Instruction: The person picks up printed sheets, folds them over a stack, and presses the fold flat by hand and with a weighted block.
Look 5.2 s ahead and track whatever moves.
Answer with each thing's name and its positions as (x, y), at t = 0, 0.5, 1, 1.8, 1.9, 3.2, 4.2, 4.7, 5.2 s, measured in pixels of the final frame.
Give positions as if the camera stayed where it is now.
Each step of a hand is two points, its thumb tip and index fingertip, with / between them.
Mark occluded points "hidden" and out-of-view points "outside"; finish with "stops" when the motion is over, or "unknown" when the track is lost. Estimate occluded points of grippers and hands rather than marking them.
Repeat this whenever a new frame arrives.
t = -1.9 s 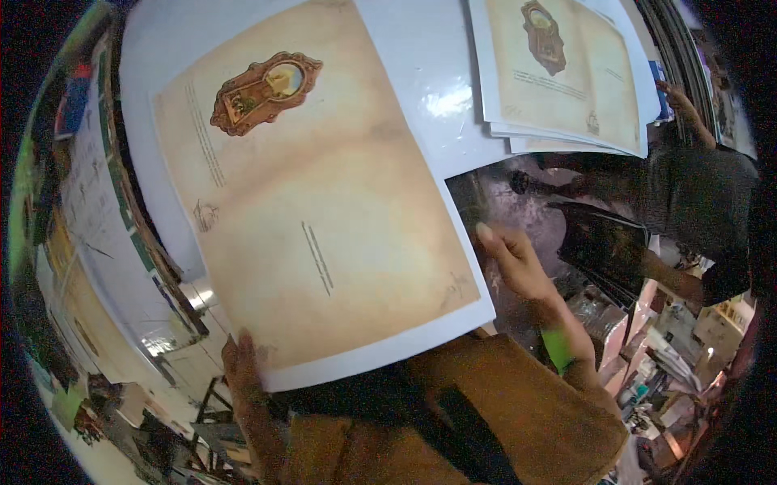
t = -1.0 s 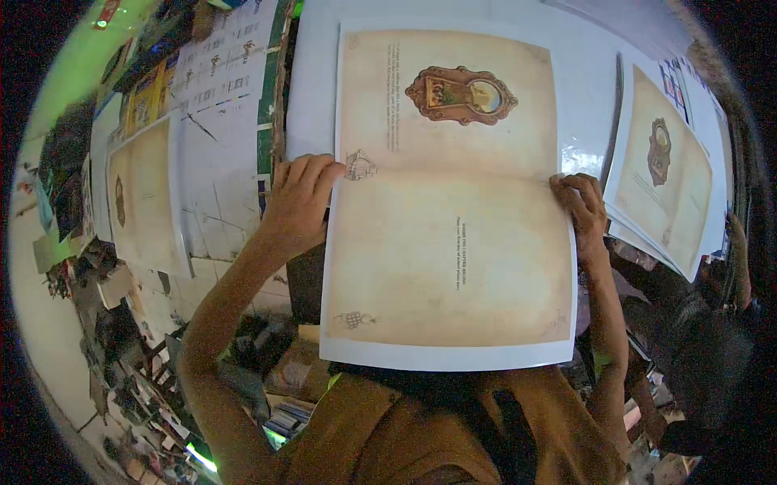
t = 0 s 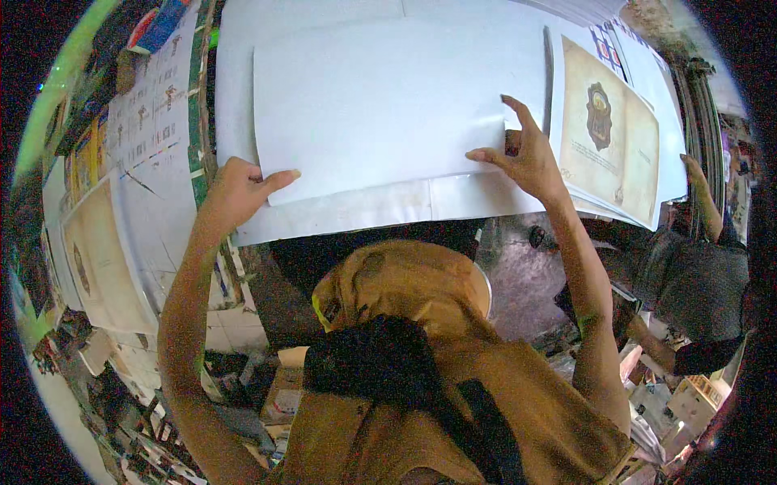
printed sheets with keyhole picture: (379, 115) (374, 112) (376, 111) (388, 105) (388, 104) (374, 112) (353, 87) (339, 93) (345, 72)
brown cylindrical pressing block: (125, 73) (125, 73) (125, 73) (125, 73) (125, 73) (125, 73) (125, 73) (130, 67) (139, 57)
left hand: (293, 174)/(256, 195) (301, 170)/(263, 194) (317, 99)/(287, 70) (349, 104)/(325, 68) (345, 103)/(320, 69) (357, 139)/(343, 129) (387, 158)/(386, 141) (396, 157)/(389, 150) (395, 167)/(394, 142)
right hand: (478, 155)/(506, 102) (313, 131)/(321, 70) (332, 101)/(324, 70) (394, 86)/(374, 39) (371, 109)/(365, 46) (428, 122)/(422, 109) (181, 53)/(167, 49) (138, 73)/(134, 73) (130, 28)/(132, 12)

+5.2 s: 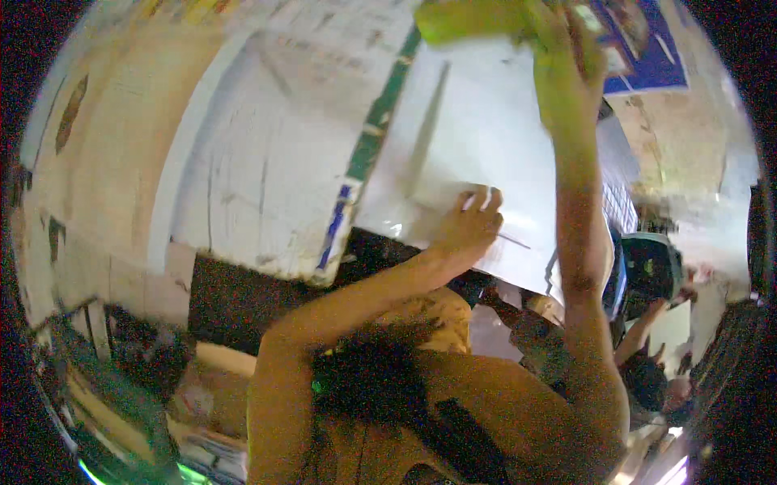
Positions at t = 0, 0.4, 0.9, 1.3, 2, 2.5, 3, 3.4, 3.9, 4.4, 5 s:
printed sheets with keyhole picture: (486, 145) (502, 177) (546, 196) (522, 193) (522, 186) (528, 188) (511, 177) (500, 165) (493, 165) (500, 160) (487, 151)
brown cylindrical pressing block: (474, 19) (546, 237) (525, 225) (528, 239) (532, 261) (563, 258) (566, 258) (531, 241) (512, 226) (492, 211) (497, 226)
left hand: (483, 228)/(489, 211) (456, 226)/(473, 203) (504, 175)/(506, 147) (491, 167)/(491, 145) (492, 166)/(490, 145) (496, 168)/(498, 148) (471, 189)/(504, 128) (470, 174)/(505, 112) (464, 172)/(496, 106) (456, 166)/(491, 97) (456, 164)/(486, 90)
right hand: (528, 22)/(523, 6) (557, 222)/(553, 217) (547, 228)/(544, 225) (584, 335)/(578, 304) (548, 257)/(545, 255) (574, 282)/(559, 269) (575, 256)/(561, 259) (547, 227)/(526, 229) (519, 224)/(512, 225) (508, 195)/(492, 207) (514, 248)/(488, 242)

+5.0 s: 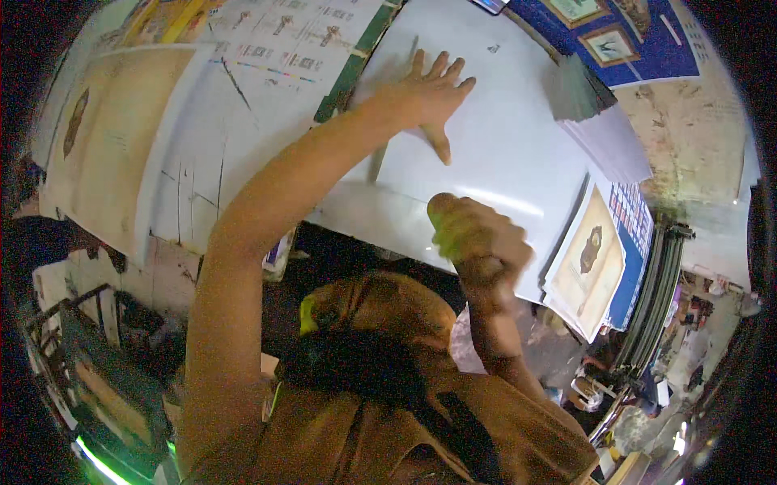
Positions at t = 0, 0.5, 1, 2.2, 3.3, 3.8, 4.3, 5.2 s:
printed sheets with keyhole picture: (467, 139) (464, 141) (465, 139) (481, 148) (503, 159) (483, 163) (489, 159) (539, 159)
brown cylindrical pressing block: (455, 224) (422, 207) (396, 204) (418, 198) (560, 261) (535, 238) (565, 259) outside
left hand: (438, 155)/(472, 74) (440, 151)/(478, 68) (429, 126)/(458, 41) outside (470, 179)/(479, 157) (465, 135)/(483, 112) (470, 139)/(478, 112) (314, 3)/outside
right hand: (468, 252)/(447, 243) (428, 207)/(407, 202) (426, 201)/(392, 191) (455, 154)/(428, 162) (628, 354)/(607, 308) (522, 224)/(505, 227) (589, 265)/(555, 239) (558, 265)/(548, 249)

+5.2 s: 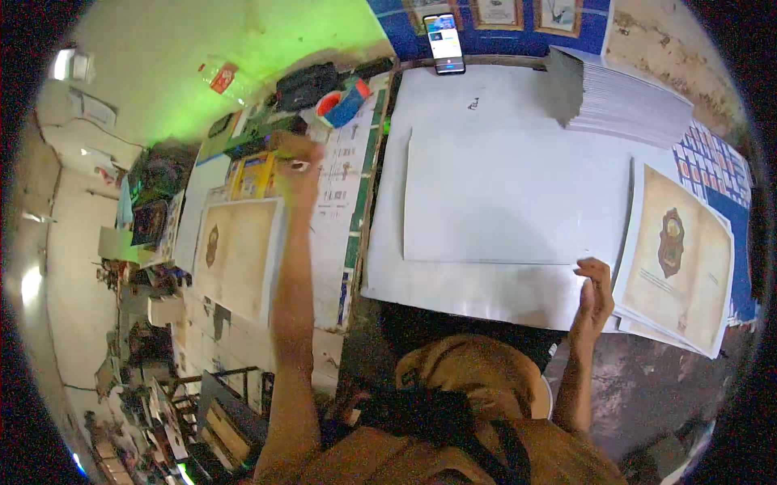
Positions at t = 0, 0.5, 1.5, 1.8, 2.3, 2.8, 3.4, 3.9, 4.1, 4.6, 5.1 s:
printed sheets with keyhole picture: (498, 194) (498, 194) (507, 182) (489, 197) (487, 240) (523, 172) (514, 165) (582, 249) (661, 253) (687, 256) (684, 253)
brown cylindrical pressing block: (291, 148) (289, 167) stops
left hand: (318, 155)/(297, 153) (244, 200)/(243, 181) (435, 174)/(423, 166) (397, 232)/(385, 208) (418, 207)/(411, 185) (389, 151)/(377, 139) (297, 198)/(290, 185) (425, 191)/(413, 179) (552, 183)/(539, 176) (636, 207)/(623, 210) (625, 222)/(618, 224)
right hand: (581, 279)/(574, 265) (515, 296)/(502, 283) (550, 236)/(546, 233) (539, 255)/(554, 218) (525, 279)/(560, 228) (582, 283)/(574, 248) (619, 288)/(613, 276) (666, 313)/(660, 301) (715, 309)/(711, 308) unknown

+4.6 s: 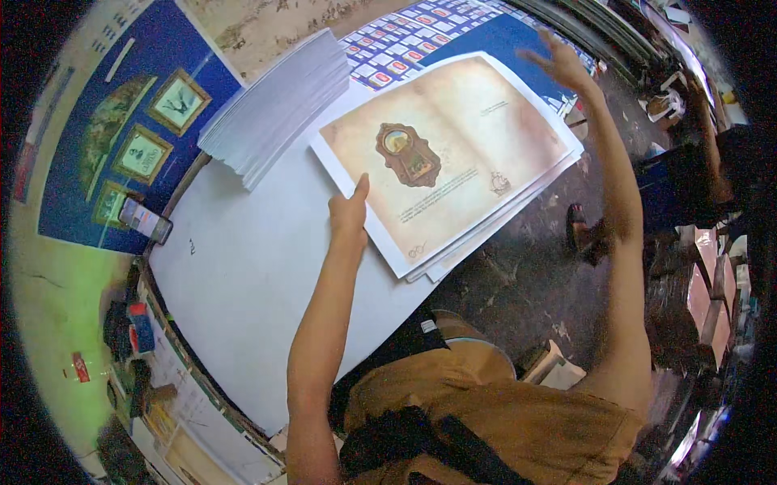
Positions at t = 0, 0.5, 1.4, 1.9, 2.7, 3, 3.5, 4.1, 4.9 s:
single printed sheet with keyhole picture: (188, 455) (188, 455) (188, 455) (208, 476) outside (248, 465) (202, 359) (261, 333) (345, 294)
printed sheets with keyhole picture: hidden hidden hidden hidden outside (242, 481) (187, 408) (254, 360) (252, 430)
left hand: (367, 171)/(367, 178) (370, 192)/(371, 197) (196, 420)/(186, 416) outside outside outside (180, 472)/(167, 467) (192, 428)/(186, 424) (256, 438)/(243, 397)
right hand: (532, 52)/(544, 22) (445, 136)/(452, 94) (409, 175)/(392, 134) (282, 296)/(228, 268) (215, 468)/(226, 461) (234, 442)/(230, 434) (275, 264)/(279, 243) (289, 235)/(312, 222) (301, 414)/(305, 392)

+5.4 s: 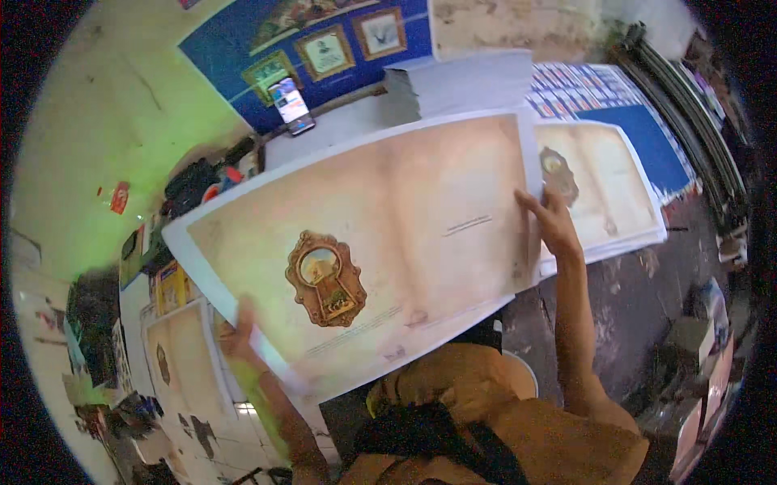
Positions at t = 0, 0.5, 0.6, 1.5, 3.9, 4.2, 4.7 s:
single printed sheet with keyhole picture: (382, 242) (395, 198) (392, 206) (494, 184) (356, 302) (296, 252) (318, 257)
printed sheets with keyhole picture: (382, 261) (367, 330) stops
left hand: (211, 333)/(212, 317) (271, 178)/(289, 174) (292, 185)/(277, 189) (335, 186)/(370, 184) (279, 375)/(279, 371) (251, 288)/(269, 300) (308, 289)/(288, 275)
right hand: (507, 189)/(508, 181) (491, 174)/(481, 168) (498, 179)/(492, 168) (648, 210)/(651, 202) (585, 199)/(571, 197) (451, 242)/(426, 242) (404, 262)/(401, 291)

